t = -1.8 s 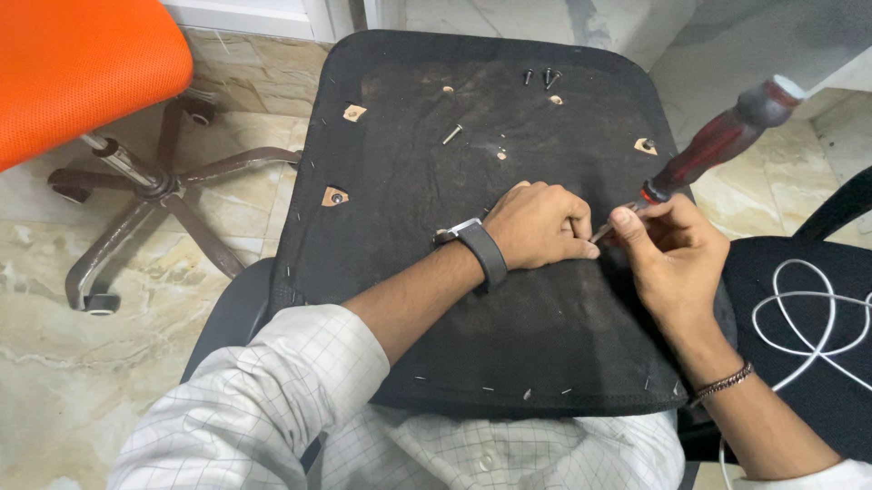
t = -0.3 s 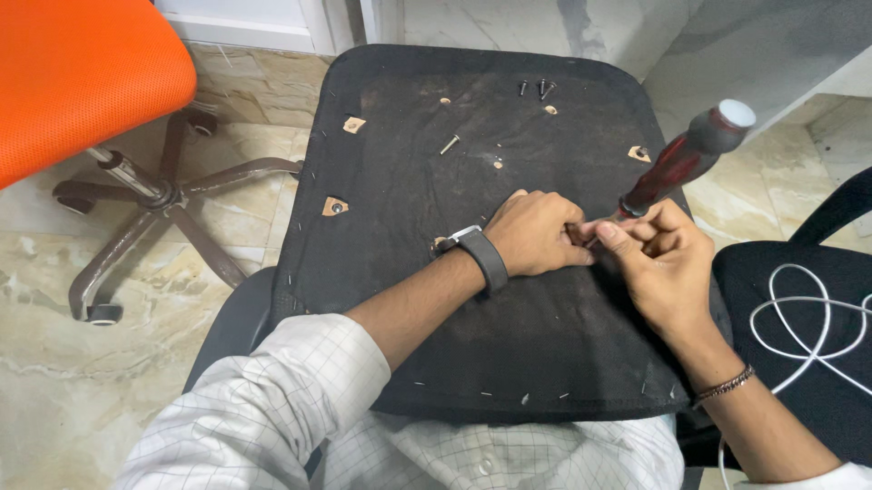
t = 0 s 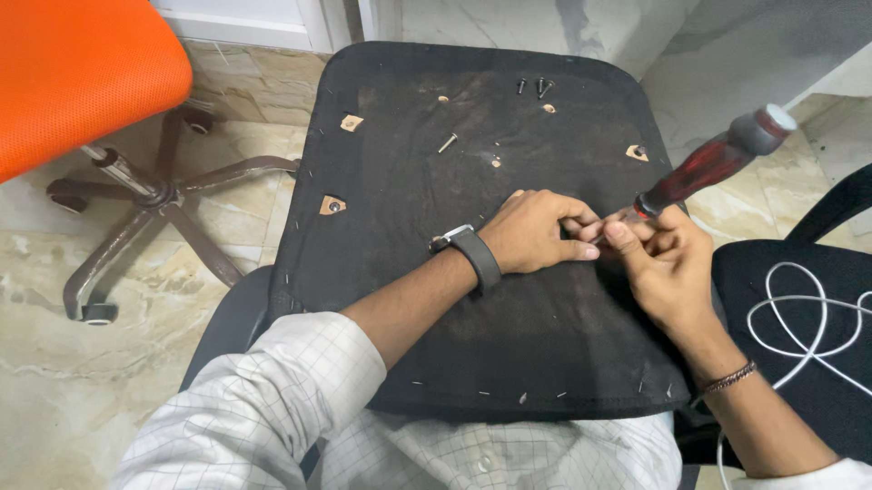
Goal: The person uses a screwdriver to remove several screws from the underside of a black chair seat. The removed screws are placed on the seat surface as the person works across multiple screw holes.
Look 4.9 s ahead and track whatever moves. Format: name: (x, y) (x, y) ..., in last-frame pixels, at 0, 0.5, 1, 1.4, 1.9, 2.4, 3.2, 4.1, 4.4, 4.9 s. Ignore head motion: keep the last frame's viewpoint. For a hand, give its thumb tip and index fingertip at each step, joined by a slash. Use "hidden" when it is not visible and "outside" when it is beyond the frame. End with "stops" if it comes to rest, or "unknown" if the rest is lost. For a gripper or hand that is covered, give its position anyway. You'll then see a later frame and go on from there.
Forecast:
red and black screwdriver: (695, 173) (666, 162) (672, 169) (679, 170) (669, 164) (676, 148) (666, 178) (709, 189) (686, 171) (656, 181)
left hand: (597, 254)/(595, 232) (592, 252)/(590, 242) (604, 227)/(624, 220) (610, 240)/(615, 246) (597, 248)/(602, 250) (597, 252)/(603, 250) (591, 256)/(585, 241) (594, 259)/(584, 244) (593, 259)/(585, 245) (595, 263)/(576, 246)
right hand: (613, 225)/(614, 218) (607, 209)/(615, 178) (647, 177)/(651, 152) (646, 171)/(654, 168) (632, 158)/(655, 178) (650, 123)/(658, 154) (630, 189)/(665, 211) (710, 137)/(706, 169) (657, 150)/(670, 163) (622, 176)/(634, 186)

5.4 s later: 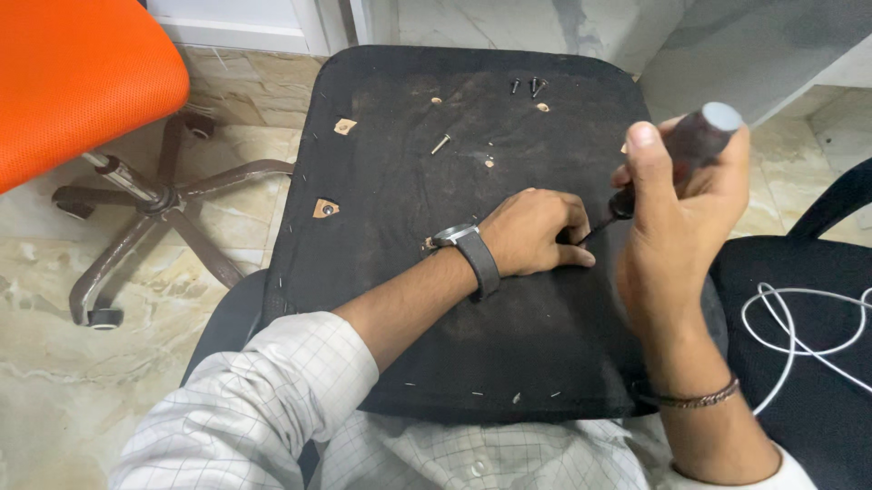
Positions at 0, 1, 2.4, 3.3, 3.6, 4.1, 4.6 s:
red and black screwdriver: (670, 163) (704, 184) (639, 172) (678, 162) (671, 158) (668, 160) (652, 164)
right hand: (643, 148)/(661, 154) (728, 145)/(702, 188) (616, 223)/(604, 198) (595, 222)/(599, 222) (594, 223)/(588, 212) (603, 220)/(593, 212) (592, 229)/(591, 219)

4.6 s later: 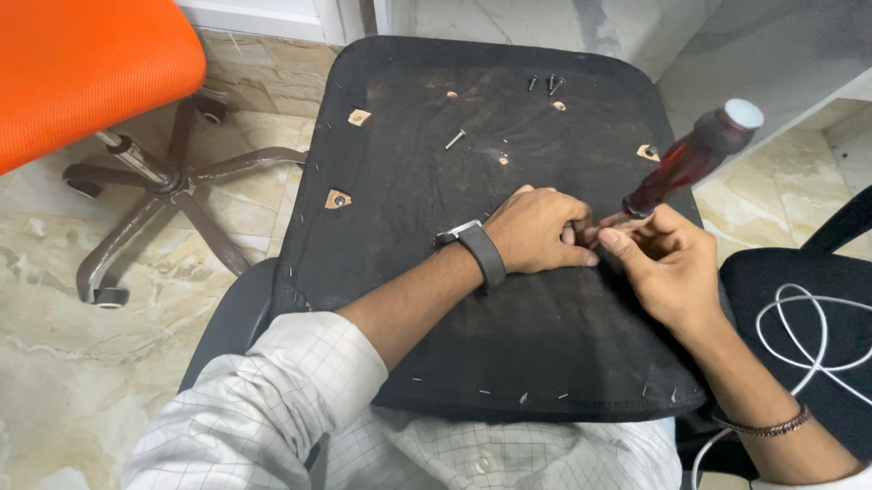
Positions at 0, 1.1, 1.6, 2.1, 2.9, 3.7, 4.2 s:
red and black screwdriver: (674, 173) (679, 157) (671, 169) (701, 179) (718, 184) (705, 192) (714, 190)
left hand: (594, 264)/(581, 240) (591, 253)/(578, 239) (588, 254)/(571, 245) (594, 258)/(580, 245) (608, 245)/(608, 241) (606, 251)/(601, 234) (598, 251)/(590, 226)
right hand: (609, 235)/(608, 225) (604, 222)/(610, 220) (609, 225)/(617, 210) (616, 227)/(612, 220) (700, 195)/(731, 222) (671, 143)/(692, 187) (647, 180)/(639, 196)

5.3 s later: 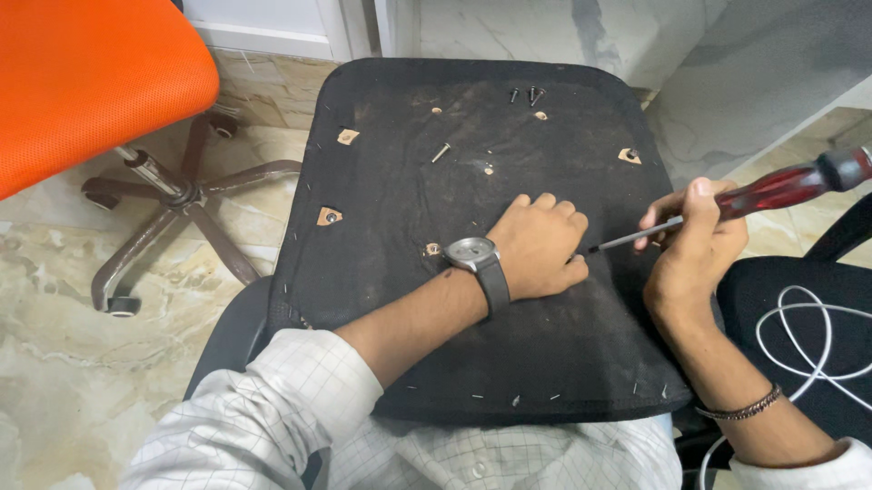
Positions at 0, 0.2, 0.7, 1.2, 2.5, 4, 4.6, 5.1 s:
red and black screwdriver: (743, 201) (741, 198) (743, 197) (734, 192) (722, 237) (586, 336) (728, 215) (741, 196)
black chair seat: (485, 233) (485, 233) (485, 233) (485, 233) (509, 239) (500, 205) (504, 208) (506, 217)
dark metal screw: (575, 256) (573, 254) hidden hidden (506, 133) stops
left hand: (577, 261)/(566, 240) (582, 264)/(568, 244) (590, 263)/(572, 246) (538, 203)/(516, 205) (332, 230)/(303, 230) (388, 79)/(360, 57) (556, 326)/(545, 243) (573, 406)/(615, 323)
right hand: (705, 182)/(678, 205) (701, 181)/(682, 198) (702, 180)/(686, 193) (695, 181)/(684, 192) (694, 248)/(719, 254) (563, 339)/(587, 320) (696, 231)/(715, 237) (710, 201)/(717, 192)

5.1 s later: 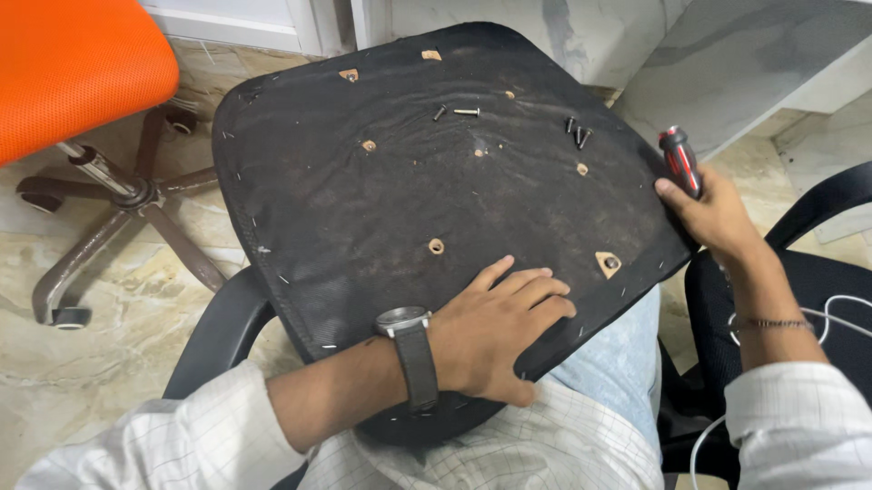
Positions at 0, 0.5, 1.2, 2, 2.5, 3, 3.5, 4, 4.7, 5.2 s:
red and black screwdriver: (688, 180) (720, 258) (723, 296) (724, 263) (645, 258) (584, 264) (596, 258) (609, 253) (618, 249) (656, 236)
black chair seat: (461, 212) (469, 225) (465, 234) (455, 238) stops
dark metal screw: (612, 263) (612, 263) (566, 359) (553, 356) stops
left hand: (530, 400)/(568, 314) (482, 421)/(514, 365) (576, 371)/(576, 354) (570, 372)/(565, 344) (582, 363)/(562, 337) (563, 363)/(567, 354) (584, 357)/(555, 339) (562, 361)/(553, 347) (566, 360)/(561, 348) (587, 393)/(549, 346)
right hand: (660, 185)/(666, 176) (687, 267)/(702, 271) (690, 306)/(730, 315) (676, 263)/(680, 283) (604, 261)/(621, 268) (563, 279)/(588, 289) (567, 275)/(589, 287) (579, 271)/(591, 272) (587, 265)/(597, 266) (628, 246)/(630, 258)

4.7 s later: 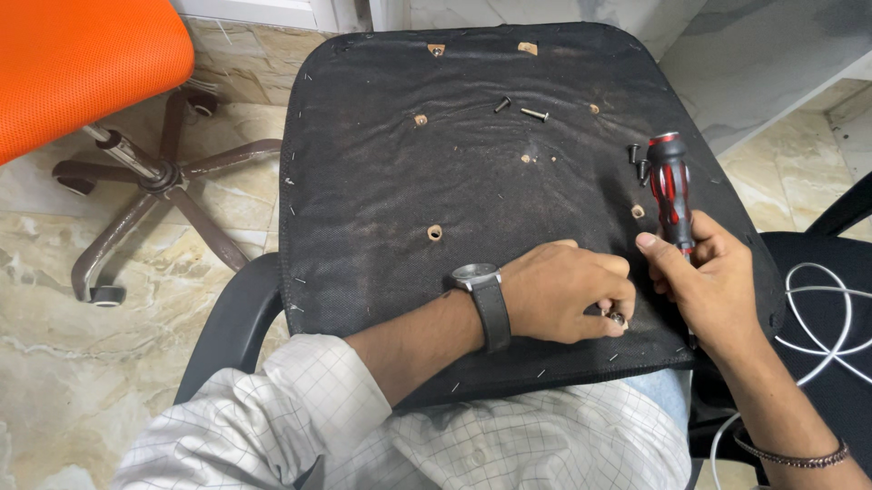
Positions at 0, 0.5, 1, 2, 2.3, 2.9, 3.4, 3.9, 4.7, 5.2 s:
red and black screwdriver: (677, 225) (719, 212) (713, 213) (695, 218) (646, 234) (625, 246) (627, 249) (624, 247) (645, 235) (653, 233)
left hand: (619, 334)/(613, 322) (638, 367)/(598, 321) (641, 344)/(614, 314) (640, 355)/(594, 322) (624, 336)/(613, 320) (636, 348)/(595, 318) (614, 333)/(620, 323) (608, 335)/(621, 317) (617, 331)/(624, 323) (628, 335)/(624, 307)
right hand: (642, 240)/(652, 243) (687, 222)/(688, 235) (682, 223)/(682, 234) (661, 232)/(669, 240) (621, 254)/(646, 262) (608, 264)/(639, 262) (607, 265)/(635, 265) (613, 270)/(639, 260) (619, 255)/(638, 264) (627, 253)/(645, 262)

